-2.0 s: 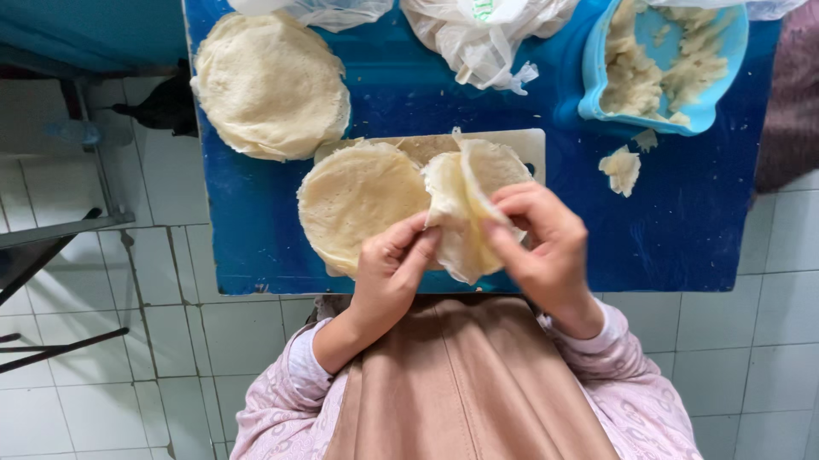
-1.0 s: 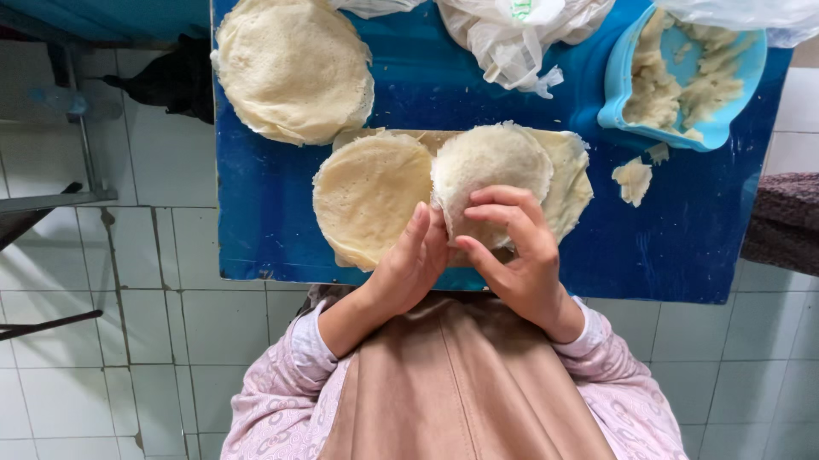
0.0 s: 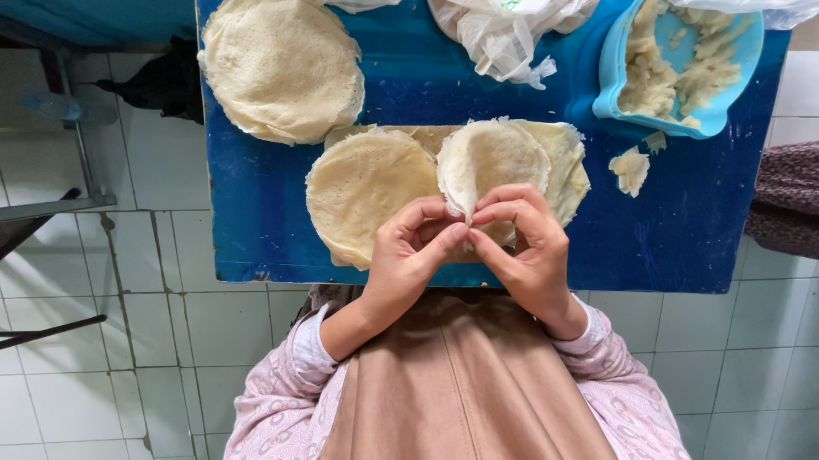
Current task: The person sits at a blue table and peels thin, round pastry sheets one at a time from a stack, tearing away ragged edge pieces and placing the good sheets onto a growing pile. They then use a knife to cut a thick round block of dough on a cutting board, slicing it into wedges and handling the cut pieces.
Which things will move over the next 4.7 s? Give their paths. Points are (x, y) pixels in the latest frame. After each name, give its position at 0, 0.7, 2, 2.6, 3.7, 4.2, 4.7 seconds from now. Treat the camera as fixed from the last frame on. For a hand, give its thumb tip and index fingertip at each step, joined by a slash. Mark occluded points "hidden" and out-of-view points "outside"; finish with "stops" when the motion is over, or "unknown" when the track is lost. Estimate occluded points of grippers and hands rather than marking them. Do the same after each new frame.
thin round pastry sheet: (490, 169) (484, 202) (381, 250) (346, 204) (374, 191) stops
thin round pastry sheet: hidden hidden hidden hidden (522, 197) (508, 189) (513, 187)
left hand: (456, 230)/(456, 214) (437, 203)/(443, 198) (386, 229)/(394, 225) (359, 239)/(367, 228) (495, 226)/(497, 198) (480, 217)/(478, 210) (469, 220)/(478, 213)
right hand: (470, 233)/(477, 217) (542, 206)/(553, 202) (460, 246)/(456, 182) (431, 231)/(419, 224) (534, 219)/(522, 218) (499, 225)/(496, 219) (470, 240)/(491, 219)

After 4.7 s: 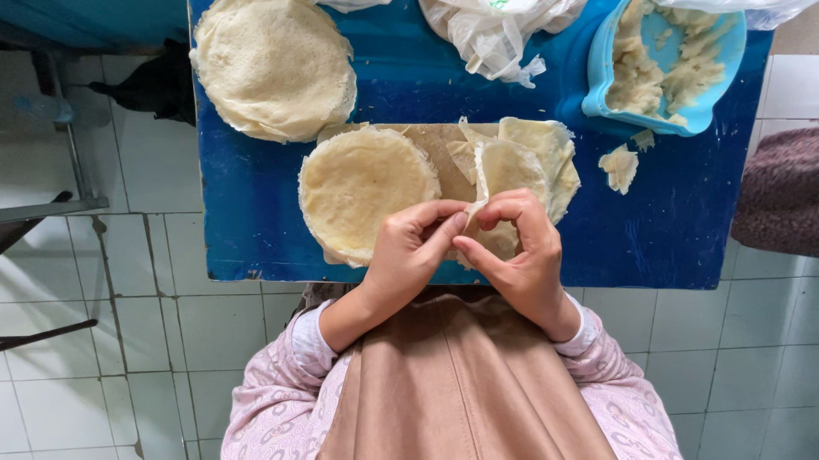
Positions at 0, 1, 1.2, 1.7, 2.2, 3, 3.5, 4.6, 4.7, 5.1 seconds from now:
thin round pastry sheet: (505, 185) (432, 218) (403, 210) (236, 164) (378, 222) (392, 194) (366, 193) hidden hidden hidden
thin round pastry sheet: hidden (511, 222) (515, 220) (531, 167) (531, 157) (526, 164) (504, 195) (369, 184) (372, 186) (369, 197)
left hand: (462, 218)/(471, 212) (358, 190)/(365, 185) (320, 181)/(327, 176) (276, 163)/(258, 160) (358, 178)/(355, 173) (396, 208)/(391, 160) (431, 266)/(438, 227) (341, 223)/(353, 209) (338, 216)/(343, 207) (323, 246)/(334, 236)
right hand: (463, 239)/(484, 218) (575, 203)/(570, 202) (589, 198)/(585, 208) (585, 166)/(611, 148) (423, 206)/(424, 195) (491, 209)/(506, 201) (505, 254)/(512, 252) (430, 209)/(414, 203) (424, 215)/(420, 209) (480, 228)/(474, 217)

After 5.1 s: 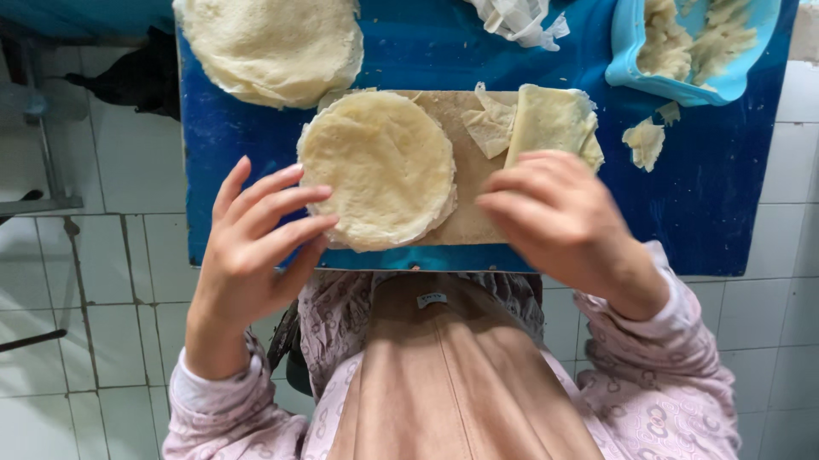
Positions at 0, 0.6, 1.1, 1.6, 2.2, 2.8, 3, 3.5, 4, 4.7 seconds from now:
thin round pastry sheet: (555, 125) (529, 177) (513, 170) (522, 181) (532, 199) (529, 202) (529, 200) (531, 205) (520, 228) (523, 242)
left hand: (320, 233)/(333, 220) (509, 247)/(504, 198) (461, 222)/(476, 178) (483, 229)/(486, 212) (497, 248)/(494, 229) (496, 241)/(499, 232) (504, 244)/(504, 234) (500, 239)/(500, 231) (490, 236)/(487, 226) (489, 252)/(483, 212)
right hand: (492, 212)/(487, 199) (560, 213)/(555, 218) (490, 244)/(503, 237) (505, 246)/(518, 222) (511, 249)/(508, 238) (516, 248)/(517, 234) (520, 240)/(521, 235) (524, 237)/(519, 234) (538, 248)/(535, 245) (552, 240)/(566, 239)

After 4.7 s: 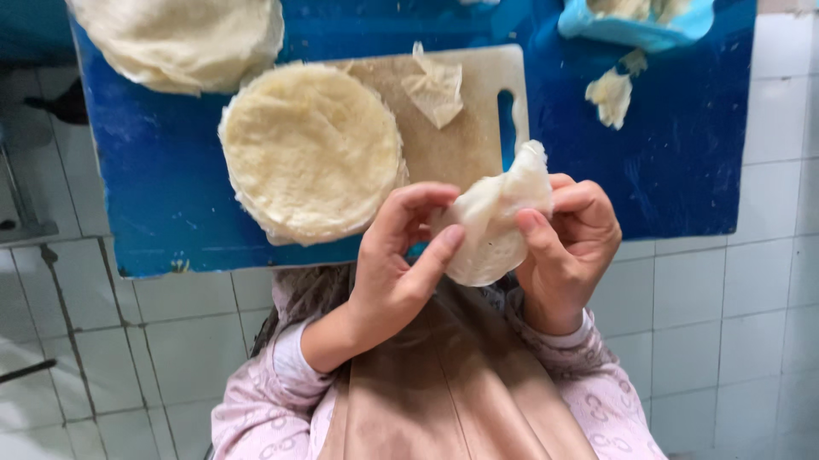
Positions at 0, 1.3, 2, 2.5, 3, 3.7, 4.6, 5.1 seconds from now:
thin round pastry sheet: (495, 220) (478, 248) (425, 246) (409, 228) (392, 177) (290, 130) (317, 149) (212, 85)
thin round pastry sheet: hidden hidden hidden (287, 257) (168, 218) (115, 199) (179, 218) (254, 221)
left hand: (458, 234)/(447, 192) (446, 217)/(443, 202) (440, 249)/(419, 227) (267, 206)/(244, 203) (112, 182)/(107, 194) (312, 218)/(281, 181) (319, 247)/(330, 222) (335, 267)/(374, 219)
right hand: (524, 215)/(539, 212) (526, 213)/(519, 216) (469, 246)/(465, 234) (464, 167)/(460, 170) (487, 127)/(477, 132) (352, 208)/(338, 193) (429, 204)/(401, 195) (362, 234)/(320, 210)

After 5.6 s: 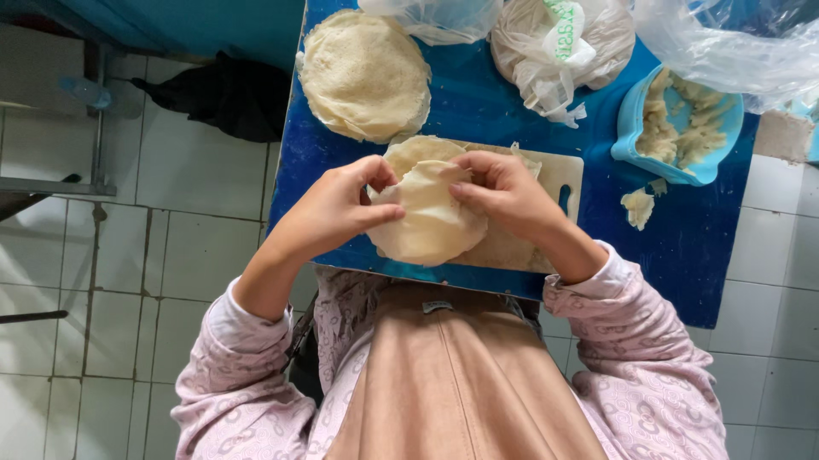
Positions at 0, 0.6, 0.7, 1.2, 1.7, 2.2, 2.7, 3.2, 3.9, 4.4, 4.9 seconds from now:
thin round pastry sheet: (429, 215) (426, 203) (426, 202) (426, 191) stops
thin round pastry sheet: hidden hidden hidden hidden hidden hidden hidden hidden (511, 172) (512, 176) (489, 221)
thin round pastry sheet: (365, 75) (365, 75) (365, 75) (359, 69) (359, 58) (363, 66) (391, 46) (573, 34) (508, 169) (508, 175) (547, 219)
left hand: (407, 210)/(397, 189) (392, 186)/(383, 171) (392, 188)/(385, 182) (325, 142)/(323, 141) (337, 78)/(324, 51) (339, 82)/(344, 66) (354, 81)/(344, 55) (345, 97)/(309, 46) (473, 222)/(497, 207) (492, 233)/(506, 217) (466, 209)/(482, 203)
right hand: (453, 188)/(442, 177) (456, 167)/(446, 150) (455, 166)/(448, 148) (359, 136)/(366, 106) (370, 69)/(373, 61) (380, 54)/(374, 60) (394, 7)/(388, 7) outside (493, 238)/(512, 209) (505, 237)/(516, 227) (584, 210)/(579, 188)

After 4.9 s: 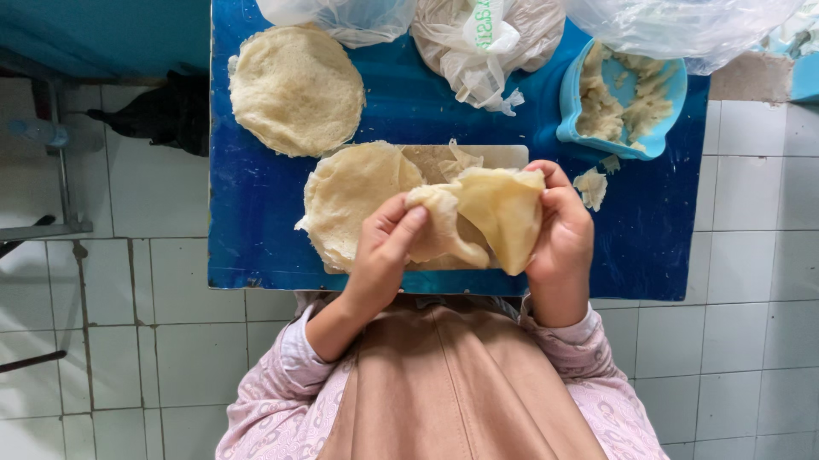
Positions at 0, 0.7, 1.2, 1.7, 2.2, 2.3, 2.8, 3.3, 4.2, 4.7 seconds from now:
thin round pastry sheet: (438, 224) (444, 198) (434, 219) (373, 208) (366, 206) stops
thin round pastry sheet: (503, 211) (528, 185) (528, 185) (528, 185) (527, 178) (526, 181) (493, 206) (477, 213) (477, 231) (489, 238)
left hand: (421, 210)/(438, 202) (460, 247)/(463, 209) (402, 227)/(407, 205) (345, 202)/(342, 192) (316, 204)/(300, 179) (318, 207)/(306, 185) (453, 223)/(467, 193) (472, 246)/(456, 212) (468, 245)/(466, 232) (488, 261)/(486, 247)
right hand: (545, 194)/(536, 172) (514, 217)/(467, 176) (474, 210)/(441, 191) (413, 187)/(417, 172) (464, 209)/(477, 194) (483, 220)/(496, 209) (476, 260)/(477, 250) (485, 229)/(482, 222) (492, 242)/(483, 236) (517, 226)/(509, 224)

